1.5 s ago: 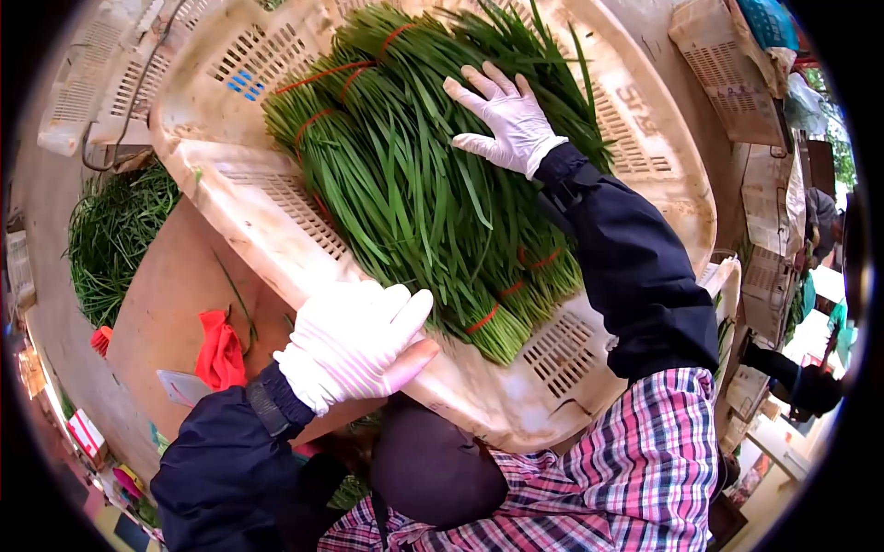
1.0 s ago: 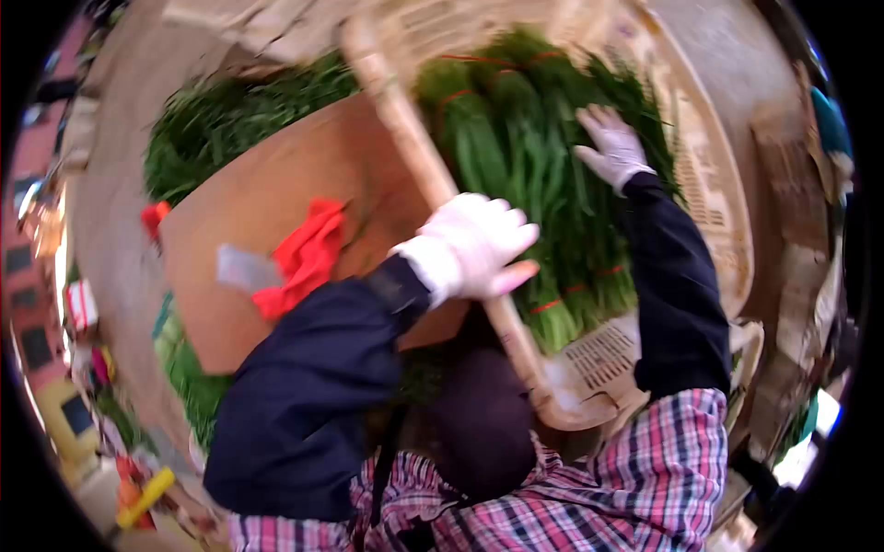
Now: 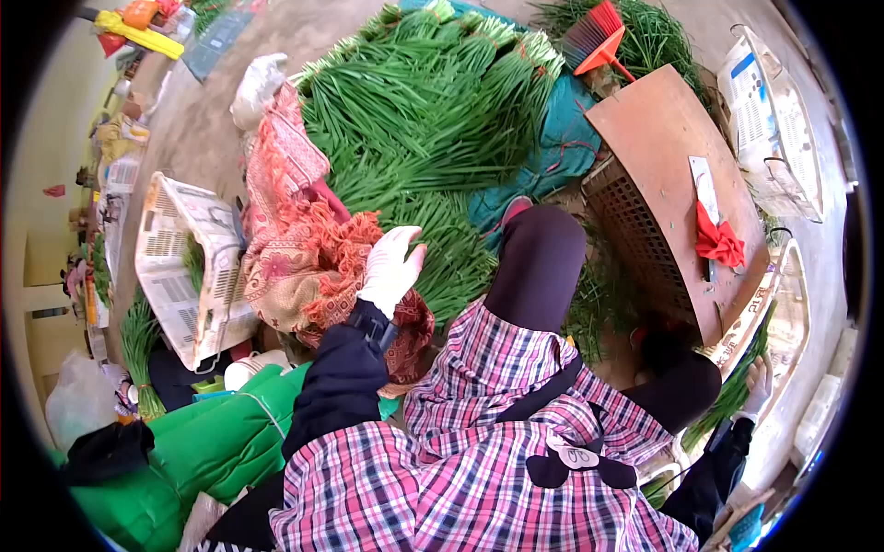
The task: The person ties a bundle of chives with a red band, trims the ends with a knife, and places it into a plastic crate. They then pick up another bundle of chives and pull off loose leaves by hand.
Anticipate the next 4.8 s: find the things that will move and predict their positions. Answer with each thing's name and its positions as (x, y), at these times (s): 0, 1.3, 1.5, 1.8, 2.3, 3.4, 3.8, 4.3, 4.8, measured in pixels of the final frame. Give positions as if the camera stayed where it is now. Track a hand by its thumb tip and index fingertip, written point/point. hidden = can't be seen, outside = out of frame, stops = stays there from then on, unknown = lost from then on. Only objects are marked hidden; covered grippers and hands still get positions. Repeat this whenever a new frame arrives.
red patterned blanket with grey sacking: (315, 255) (315, 255) (299, 243) (293, 244) (393, 235) (680, 454) (648, 367) (729, 469) hidden
left hand: (421, 248)/(419, 232) (345, 288)/(301, 286) (332, 289)/(306, 291) (290, 277)/(306, 266) (671, 395)/(689, 377) (475, 313)/(497, 304) (638, 362)/(644, 349) unknown
right hand: (765, 367)/(766, 354) (748, 352)/(746, 341) (748, 355)/(746, 343) (750, 348)/(751, 335) (689, 277)/(709, 224) (693, 421)/(706, 410) (726, 396)/(726, 393) (750, 486)/(773, 443) unknown

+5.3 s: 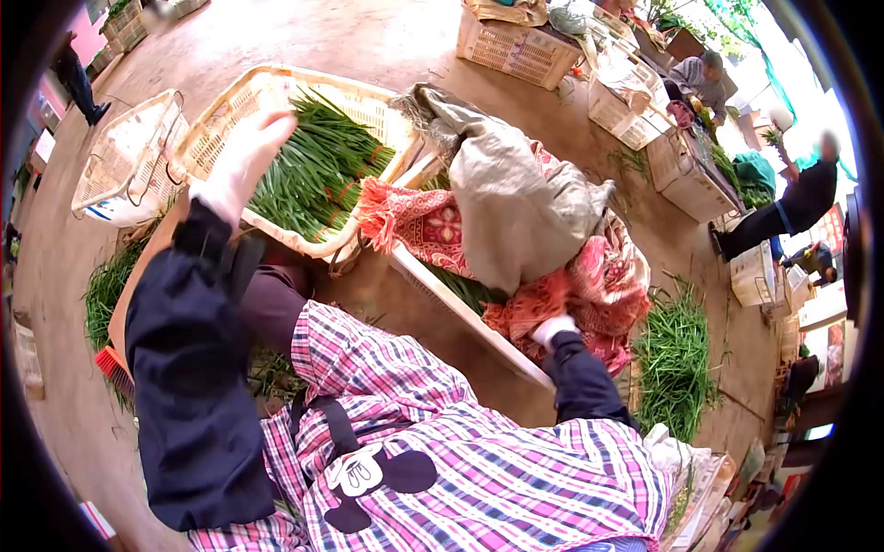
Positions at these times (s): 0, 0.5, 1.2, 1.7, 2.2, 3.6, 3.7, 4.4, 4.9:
red patterned blanket with grey sacking: (532, 228) (242, 260) stops
chive bundle tied with a red band: hidden hidden outside outside outside (152, 397) (156, 396) (169, 386) (166, 390)
left hand: (291, 125)/(293, 114) (169, 443)/(174, 435) (378, 551)/outside (372, 542)/outside outside (179, 429)/(182, 411) (181, 426)/(182, 410) (182, 414)/(179, 402) (180, 417)/(173, 404)
right hand: (530, 322)/(533, 311) (410, 254)/(400, 245) (198, 393)/(198, 387) (233, 368)/(237, 367) (244, 375)/(247, 371) (189, 405)/(169, 373) (191, 406)/(173, 376) (126, 365)/(116, 361) (115, 364)/(116, 369)

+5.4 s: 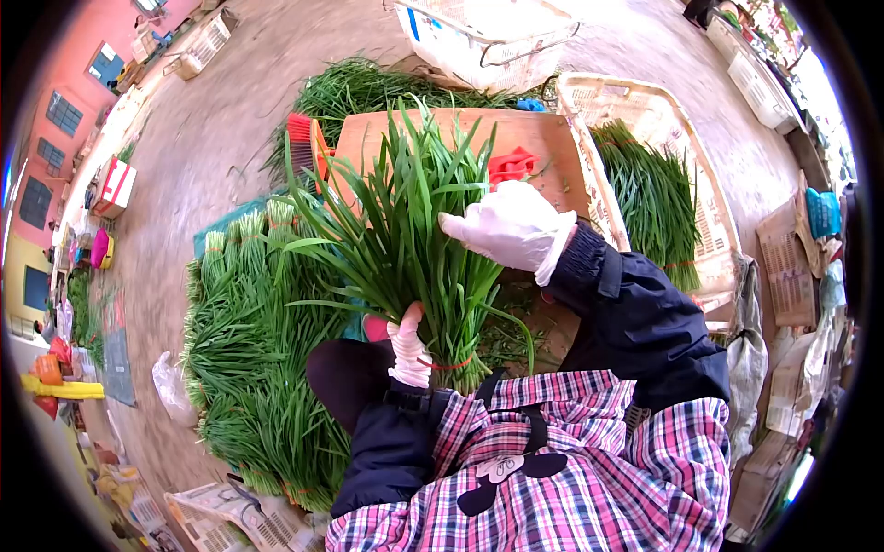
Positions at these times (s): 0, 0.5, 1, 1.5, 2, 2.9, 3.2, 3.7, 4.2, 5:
chive bundle tied with a red band: (425, 255) (426, 255) (433, 247) (433, 244) (432, 245) (402, 276) (395, 271) (396, 281) (381, 265) (387, 272)
left hand: (417, 305)/(421, 283) (413, 308)/(415, 283) (417, 309)/(424, 288) (413, 309)/(428, 294) (412, 311)/(428, 295) (373, 302)/(398, 282) (376, 303)/(399, 286) (368, 312)/(393, 287) (413, 311)/(398, 289) (381, 312)/(399, 285)
right hand: (475, 237)/(464, 223) (589, 258)/(574, 279) (479, 244)/(476, 217) (492, 240)/(476, 215) (485, 248)/(474, 235) (496, 311)/(495, 290) (453, 303)/(459, 290) (516, 298)/(508, 291) (439, 292)/(447, 280) (491, 264)/(489, 256)

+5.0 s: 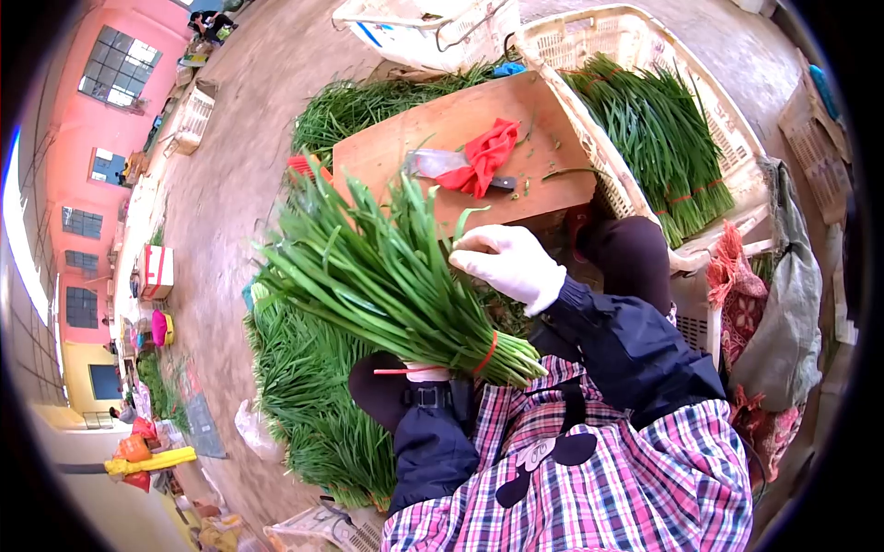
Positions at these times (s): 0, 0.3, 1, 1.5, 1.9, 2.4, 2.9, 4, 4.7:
chive bundle tied with a red band: (398, 283) (402, 285) (401, 277) (399, 274) (400, 277) (401, 278) (391, 283) (419, 271) (408, 275)
left hand: (404, 320)/(411, 292) (408, 319)/(410, 291) (426, 306)/(412, 285) (419, 307)/(412, 284) (397, 315)/(413, 285) (392, 317)/(408, 284) (389, 318)/(404, 295) (404, 306)/(412, 298) (409, 304)/(409, 293)
right hand: (459, 260)/(461, 251) (453, 229)/(447, 237) (439, 311)/(423, 299) (407, 290)/(383, 270) (415, 293)/(395, 269) (468, 251)/(465, 258) (456, 322)/(449, 309) (461, 268)/(465, 230) (424, 258)/(415, 249)

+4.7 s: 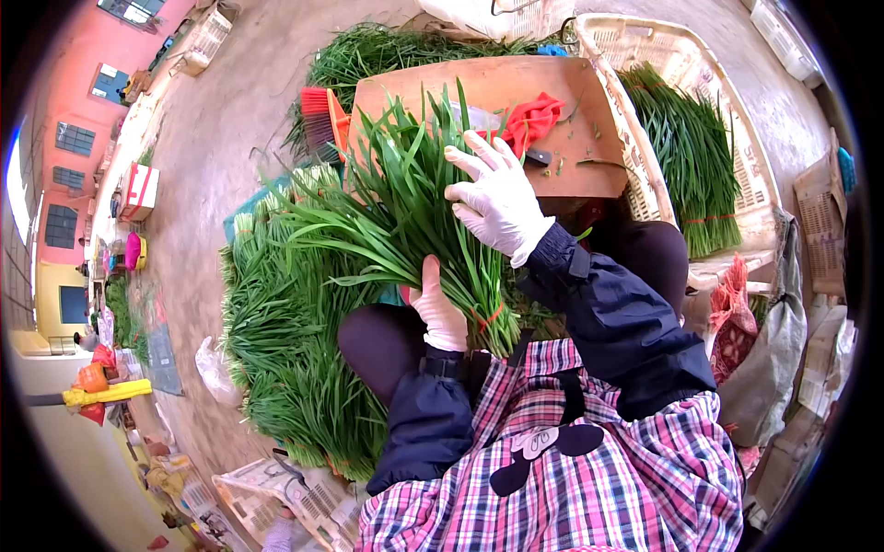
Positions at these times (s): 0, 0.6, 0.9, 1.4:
right hand: (462, 211)/(455, 199) (477, 268)/(466, 256) (461, 266)/(453, 256) (462, 267)/(461, 262)

